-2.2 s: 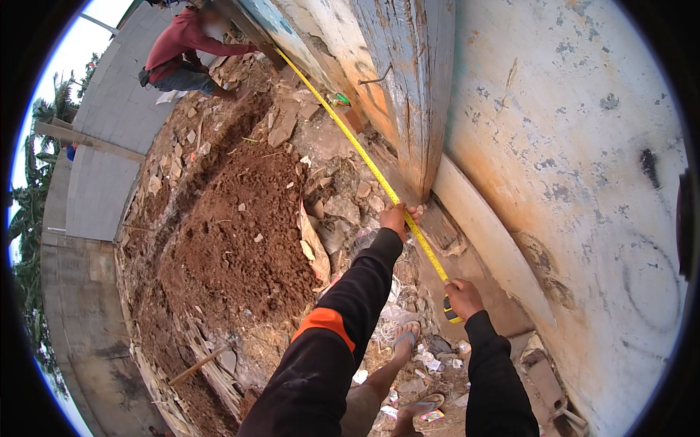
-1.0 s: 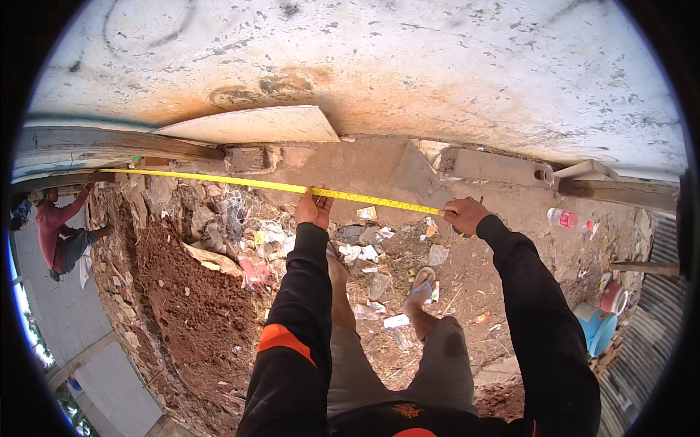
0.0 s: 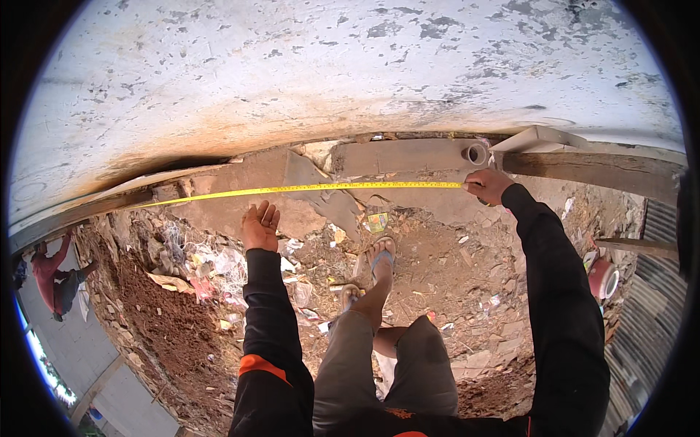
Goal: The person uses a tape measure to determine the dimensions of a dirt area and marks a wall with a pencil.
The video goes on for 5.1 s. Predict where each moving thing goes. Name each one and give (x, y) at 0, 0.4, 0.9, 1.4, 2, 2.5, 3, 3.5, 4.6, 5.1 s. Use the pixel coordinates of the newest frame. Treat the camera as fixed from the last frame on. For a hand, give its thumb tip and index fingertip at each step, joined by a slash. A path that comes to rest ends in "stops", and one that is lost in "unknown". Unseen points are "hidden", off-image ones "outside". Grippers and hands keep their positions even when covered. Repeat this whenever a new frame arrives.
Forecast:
yellow and black tape measure: (472, 189) (497, 164) (502, 144) (497, 137) (495, 153) (492, 149) (478, 136) (473, 132) (500, 159) (537, 229)
black pencil: hidden hidden hidden (514, 270) (471, 147) (468, 149) (477, 141) (478, 139) (459, 164) (384, 222)
left hand: (247, 206)/(251, 203) outside/(345, 379) (517, 292)/(505, 271) (511, 266)/(501, 256) (471, 164)/(468, 159) (469, 153)/(466, 149) (482, 148)/(476, 139) (482, 142)/(480, 137) (469, 168)/(466, 167) (385, 212)/(393, 211)
right hand: (465, 185)/(472, 189) (493, 162)/(498, 165) (502, 144)/(505, 147) (501, 137)/(502, 137) (499, 132)/(498, 132) (495, 147)/(495, 146) (462, 244)/(466, 241) (453, 258)/(460, 255) (497, 137)/(499, 145) (534, 222)/(537, 226)

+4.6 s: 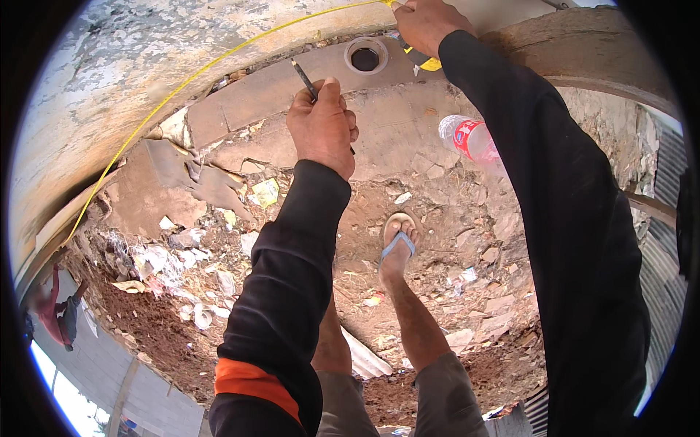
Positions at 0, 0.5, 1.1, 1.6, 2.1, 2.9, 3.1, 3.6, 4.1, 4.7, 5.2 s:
yellow and black tape measure: (423, 59) (503, 221) outside outside outside outside outside outside outside outside outside
black pencil: (307, 84) (193, 222) hidden hidden (151, 407) hidden hidden hidden hidden hidden outside
left hand: (332, 87)/(332, 86) (177, 213)/(211, 199) (140, 335)/(144, 328) (157, 372)/(159, 371) (143, 406)/(147, 407) (123, 387)/(125, 385) (124, 394)/(126, 394) (181, 429)/(187, 434) outside outside outside
right hand: (402, 17)/(416, 34) (496, 201)/(507, 209) (473, 395)/(480, 376) outside outside outside outside outside outside outside outside

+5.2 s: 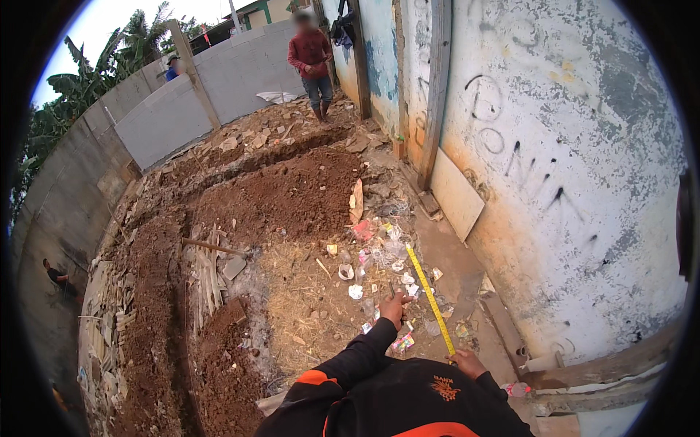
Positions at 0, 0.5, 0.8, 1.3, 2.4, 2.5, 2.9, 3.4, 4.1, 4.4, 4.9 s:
yellow and black tape measure: (456, 359) (447, 363) (439, 380) (466, 354) (454, 356) (463, 349) (481, 324) (487, 302) (489, 306) (491, 316) (481, 338)
black pencil: (393, 292) (383, 292) (395, 340) (465, 342) (451, 347) (460, 339) (479, 315) (482, 295) (485, 298) (490, 307) (493, 326)
short grey PVC pipe fitting: (522, 352) (522, 352) (522, 352) (522, 352) (522, 352) (522, 352) (523, 347) (520, 333) (504, 304) stops
left hand: (401, 292)/(402, 295) (389, 299)/(389, 304) (394, 344)/(386, 346) (469, 353)/(460, 355) (458, 359)/(450, 354) (466, 350)/(460, 349) (482, 322)/(479, 326) (487, 301)/(486, 305) (490, 305)/(488, 307) (492, 315)/(491, 316) (483, 340)/(483, 339)
right hand: (451, 359)/(449, 357) (447, 347)/(447, 347) (438, 382)/(436, 385) (477, 347)/(469, 349) (469, 410)/(463, 413) (486, 394)/(482, 398) (519, 349)/(531, 345) (516, 334)/(525, 328) (500, 306)/(507, 300) (504, 308)/(504, 310) (500, 327)/(498, 328)

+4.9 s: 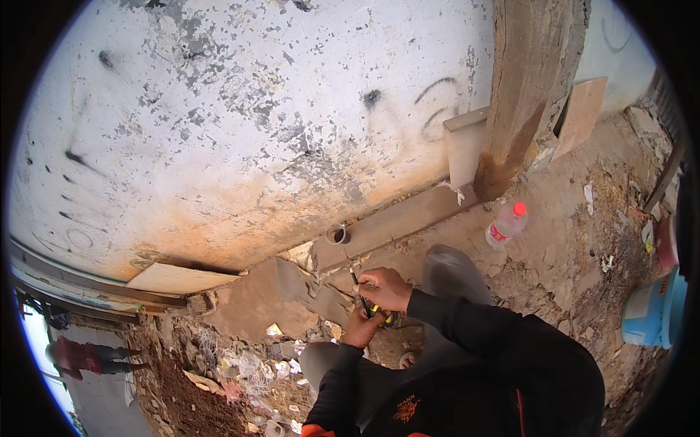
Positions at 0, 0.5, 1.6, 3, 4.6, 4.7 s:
yellow and black tape measure: (381, 315) (293, 370) (291, 390) (289, 397) (304, 309) (305, 309)
black pencil: (359, 291) (420, 190) (420, 185) (419, 191) outside outside
left hand: (385, 313)/(386, 308) (283, 370)/(292, 363) (279, 394)/(287, 386) (280, 399)/(287, 390) (297, 307)/(303, 304) (298, 306)/(304, 303)
right hand: (360, 284)/(365, 283) (420, 194)/(421, 191) (420, 191)/(419, 186) (421, 196)/(421, 193) outside outside

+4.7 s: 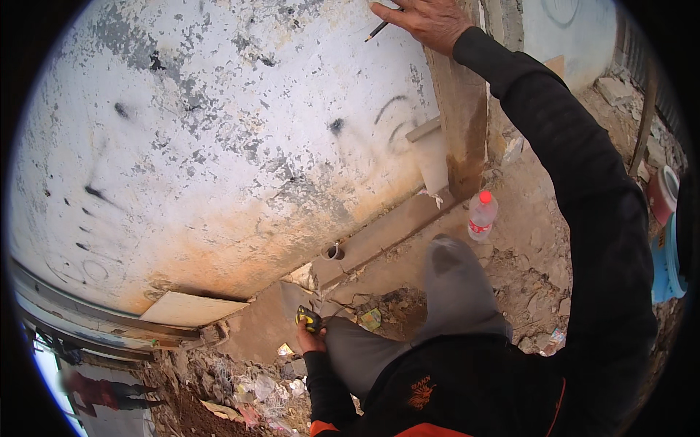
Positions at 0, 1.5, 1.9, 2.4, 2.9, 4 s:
yellow and black tape measure: (308, 320) (303, 329) (304, 329) (304, 331) stops
left hand: (302, 318)/(307, 316) (286, 331)/(301, 320) stops

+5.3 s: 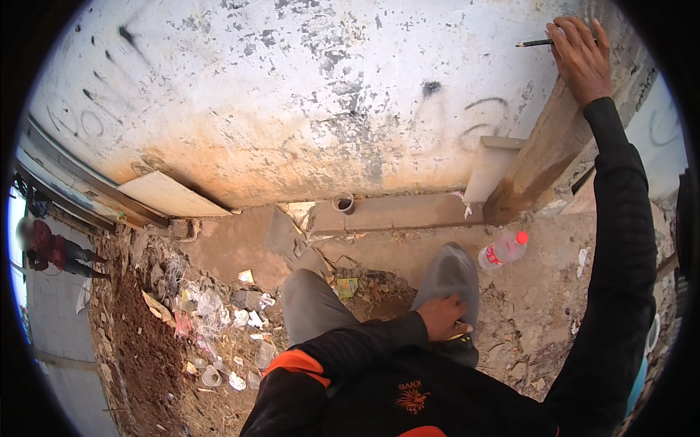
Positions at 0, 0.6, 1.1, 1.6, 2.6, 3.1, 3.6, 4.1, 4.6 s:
yellow and black tape measure: (460, 331) hidden hidden hidden (449, 326) (301, 291) (352, 293) (350, 291) (341, 293)
black pencil: (537, 43) (531, 36) (538, 43) (545, 49) (530, 42) (456, 90) (367, 282) (368, 276) (361, 276)
left hand: (466, 329)/(461, 309) (546, 360)/(551, 336) (512, 363)/(511, 340) (529, 361)/(525, 341) (450, 335)/(452, 313) (298, 275)/(314, 274) (358, 302)/(358, 292) (352, 290)/(353, 287) (338, 277)/(344, 279)

